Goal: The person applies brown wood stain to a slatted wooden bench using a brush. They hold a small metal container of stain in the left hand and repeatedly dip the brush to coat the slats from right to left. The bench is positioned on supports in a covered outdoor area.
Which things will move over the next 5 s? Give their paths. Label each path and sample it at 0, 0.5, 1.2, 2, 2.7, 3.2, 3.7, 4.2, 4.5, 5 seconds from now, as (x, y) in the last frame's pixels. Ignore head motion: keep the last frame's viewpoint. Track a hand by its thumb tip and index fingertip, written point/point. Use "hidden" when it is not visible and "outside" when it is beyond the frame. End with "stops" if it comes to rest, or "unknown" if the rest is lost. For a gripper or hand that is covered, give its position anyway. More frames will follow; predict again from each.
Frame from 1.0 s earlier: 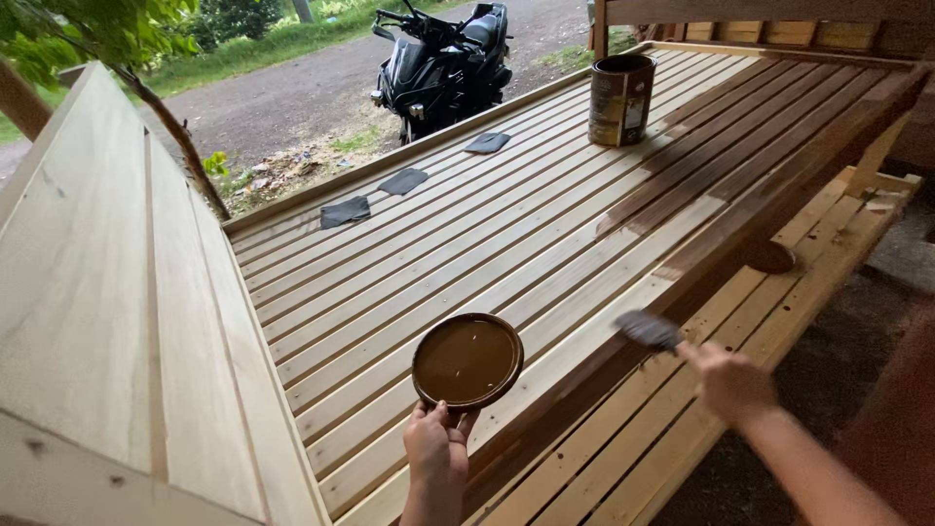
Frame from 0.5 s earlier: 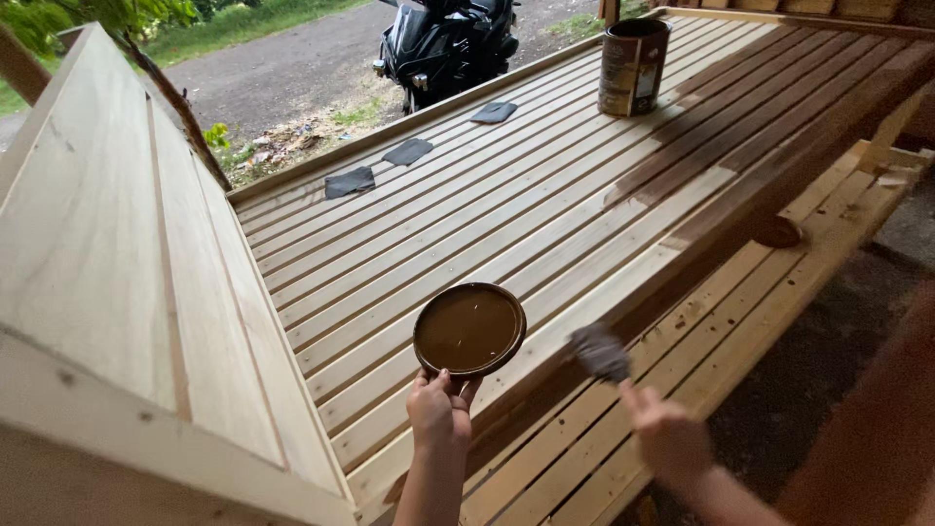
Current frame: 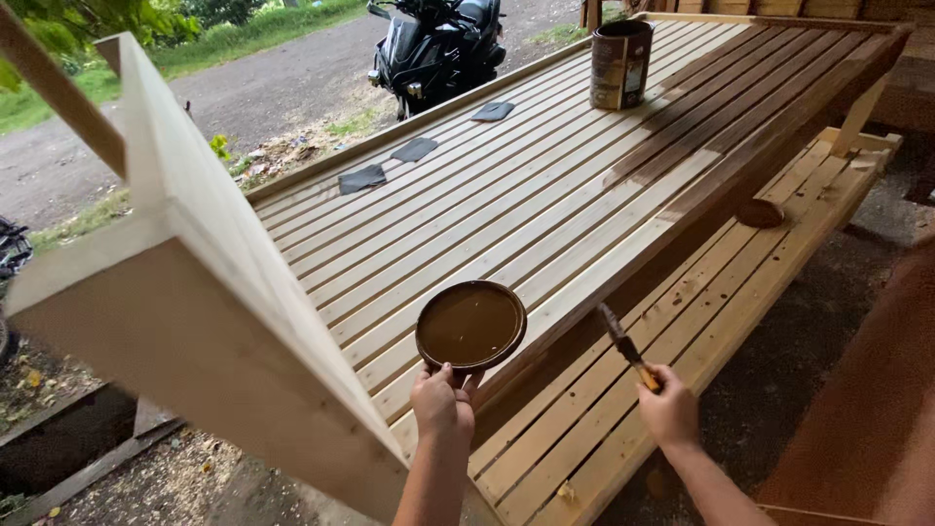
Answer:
round shallow stain container: (470, 326) (466, 342) (469, 337) (466, 340) (469, 325) (480, 337) (475, 345) stops
paintbrush with orange handle: (628, 351) (506, 472) (546, 415) (595, 378) (661, 321) (517, 447) (606, 389) (490, 502) (575, 420) (502, 507)
right hand: (630, 369)/(637, 356) (516, 491)/(510, 472) (546, 428)/(553, 417) (608, 400)/(607, 395) (649, 334)/(663, 326) (520, 473)/(527, 459) (598, 397)/(611, 386) (491, 511)/(495, 488) (571, 435)/(574, 440) (489, 508)/(497, 480)

